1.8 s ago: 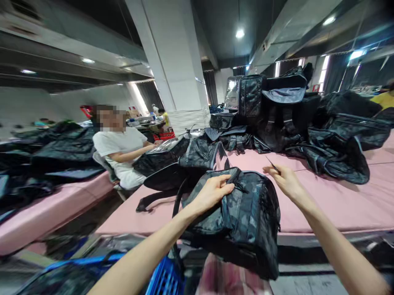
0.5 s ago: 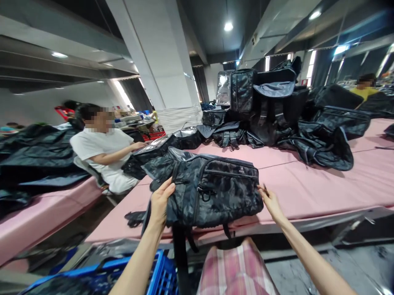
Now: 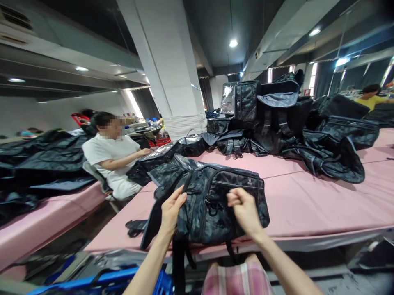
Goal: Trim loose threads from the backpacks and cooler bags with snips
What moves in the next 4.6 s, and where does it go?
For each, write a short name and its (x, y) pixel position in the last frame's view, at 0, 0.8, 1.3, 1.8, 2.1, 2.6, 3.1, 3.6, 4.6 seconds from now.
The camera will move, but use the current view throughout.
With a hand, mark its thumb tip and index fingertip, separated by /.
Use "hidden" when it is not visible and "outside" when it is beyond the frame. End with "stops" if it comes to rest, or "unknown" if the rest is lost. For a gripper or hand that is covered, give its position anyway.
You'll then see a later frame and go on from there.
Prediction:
small black thread snips: (237, 199) (247, 193) (228, 189) (238, 189) (234, 194) (218, 185) (228, 185) (225, 186) (256, 204)
left hand: (188, 196)/(185, 188) (183, 194)/(182, 187) (188, 192)/(187, 185) (189, 190)/(188, 183) (189, 192)/(188, 186) (179, 188)/(177, 180) (203, 192)/(208, 194) (202, 193)/(207, 195) (197, 186)/(198, 181)
right hand: (232, 197)/(230, 201) (243, 189)/(238, 186) (230, 188)/(221, 186) (232, 187)/(227, 182) (235, 187)/(228, 191) (214, 190)/(218, 193) (224, 190)/(225, 180) (221, 188)/(219, 187) (248, 203)/(251, 198)

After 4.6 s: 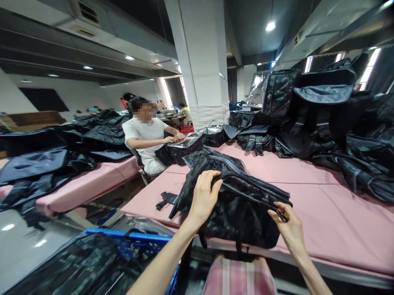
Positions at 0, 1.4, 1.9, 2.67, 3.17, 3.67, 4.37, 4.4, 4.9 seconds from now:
black camouflage cooler backpack with silver lining: (233, 202) (239, 204) (235, 203) (235, 204) (235, 205) (218, 234) (247, 170) (248, 174) (247, 255)
small black thread snips: (281, 215) (237, 213) (285, 227) (303, 219) (275, 247) (264, 209) (345, 185) (342, 192) outside
left hand: (218, 181)/(220, 176) (228, 178)/(226, 184) (223, 178)/(221, 180) (218, 179)/(216, 185) (217, 178)/(215, 185) (178, 261)/(177, 272) (181, 204)/(185, 196) (180, 204)/(185, 194) outside/(186, 293)
right hand: (271, 210)/(275, 206) (236, 206)/(231, 202) (289, 232)/(283, 227) (295, 214)/(291, 218) (268, 237)/(264, 232) (258, 210)/(262, 210) (324, 184)/(322, 180) (324, 188)/(322, 185) outside/(310, 291)

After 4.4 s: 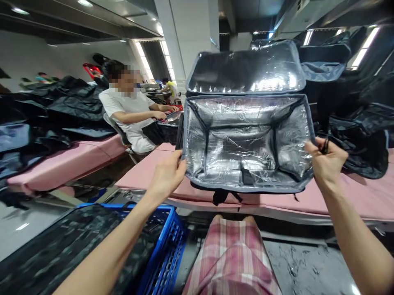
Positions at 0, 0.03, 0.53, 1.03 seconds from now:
black camouflage cooler backpack with silver lining: (246, 135) (246, 139) (239, 209) (238, 211)
small black thread snips: (325, 146) (322, 151) (294, 232) (250, 243)
left hand: (185, 164)/(188, 159) (184, 164)/(187, 158) (190, 242)/(191, 236) (243, 252)/(244, 257)
right hand: (309, 146)/(308, 144) (308, 150)/(307, 148) (284, 232)/(285, 228) (250, 247)/(251, 244)

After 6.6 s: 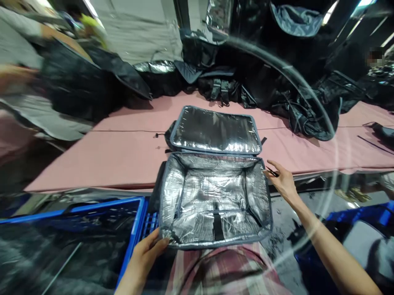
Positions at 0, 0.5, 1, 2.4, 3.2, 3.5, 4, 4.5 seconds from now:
black camouflage cooler backpack with silver lining: (215, 187) (210, 183) (210, 183) (208, 179) stops
small black thread snips: (273, 172) (243, 162) (216, 152) (214, 154) (215, 150) (214, 152) (213, 154) (209, 152)
left hand: (172, 237)/(173, 229) (184, 169)/(187, 163) (196, 151)/(198, 155) (202, 161)/(204, 165) (203, 168)/(202, 168) (202, 153)/(203, 158) stops
right hand: (265, 172)/(266, 161) (250, 160)/(242, 159) (217, 156)/(217, 158) (217, 150)/(218, 158) (214, 148)/(214, 148) (217, 149)/(215, 152) (216, 150)/(216, 153) (210, 150)/(212, 152)

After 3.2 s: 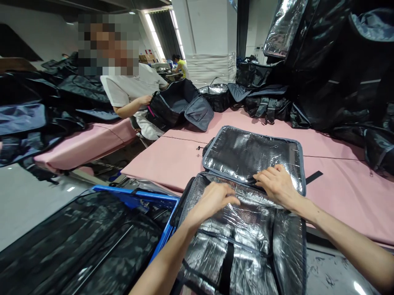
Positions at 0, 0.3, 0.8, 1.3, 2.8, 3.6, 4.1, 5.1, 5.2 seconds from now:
black camouflage cooler backpack with silver lining: (243, 215) (243, 213) (243, 213) (243, 214) (244, 214) (242, 207) (243, 205) (242, 219) (242, 221)
small black thread snips: (257, 181) (255, 182) (254, 184) (249, 180) (261, 188) (228, 176) (234, 170) (253, 211) (253, 212)
left hand: (239, 198)/(238, 197) (240, 178)/(240, 183) (240, 178)/(240, 182) (240, 178)/(240, 183) (248, 191)/(251, 196) (214, 173)/(218, 172) (217, 166)/(219, 170) (219, 189)/(223, 190) (218, 191)/(220, 191)
right hand: (257, 179)/(256, 178) (260, 180)/(256, 182) (259, 181)/(256, 184) (250, 178)/(251, 180) (264, 185)/(263, 188) (232, 171)/(232, 174) (235, 167)/(236, 171) (264, 200)/(247, 196) (262, 201)/(247, 197)

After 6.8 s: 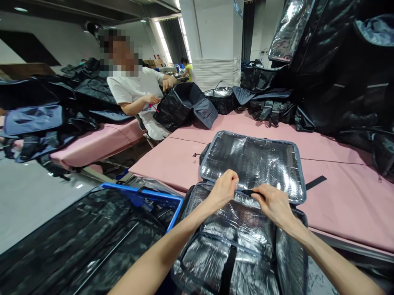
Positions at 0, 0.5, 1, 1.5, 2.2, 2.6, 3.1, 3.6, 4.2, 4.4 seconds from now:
black camouflage cooler backpack with silver lining: (243, 220) (244, 218) (245, 225) (254, 228) (250, 240) (251, 236) (252, 236) (251, 237) (253, 233) (250, 231)
small black thread snips: (251, 193) (260, 186) (264, 190) (268, 202) (270, 209) (272, 217) (264, 209) (254, 210) (265, 208) (245, 200)
left hand: (235, 179)/(236, 183) (237, 187)/(236, 200) (239, 189)/(240, 192) (246, 196)/(249, 195) (249, 208)/(248, 206) (247, 204)/(248, 209) (248, 204)/(248, 207) (242, 202)/(245, 205) (195, 199)/(196, 203) (209, 197)/(207, 201)
right hand: (254, 193)/(253, 194) (259, 190)/(257, 187) (261, 194)/(265, 199) (280, 197)/(271, 196) (260, 208)/(260, 221) (264, 215)/(263, 218) (272, 214)/(270, 214) (263, 213)/(260, 211) (269, 206)/(259, 201) (249, 198)/(240, 195)

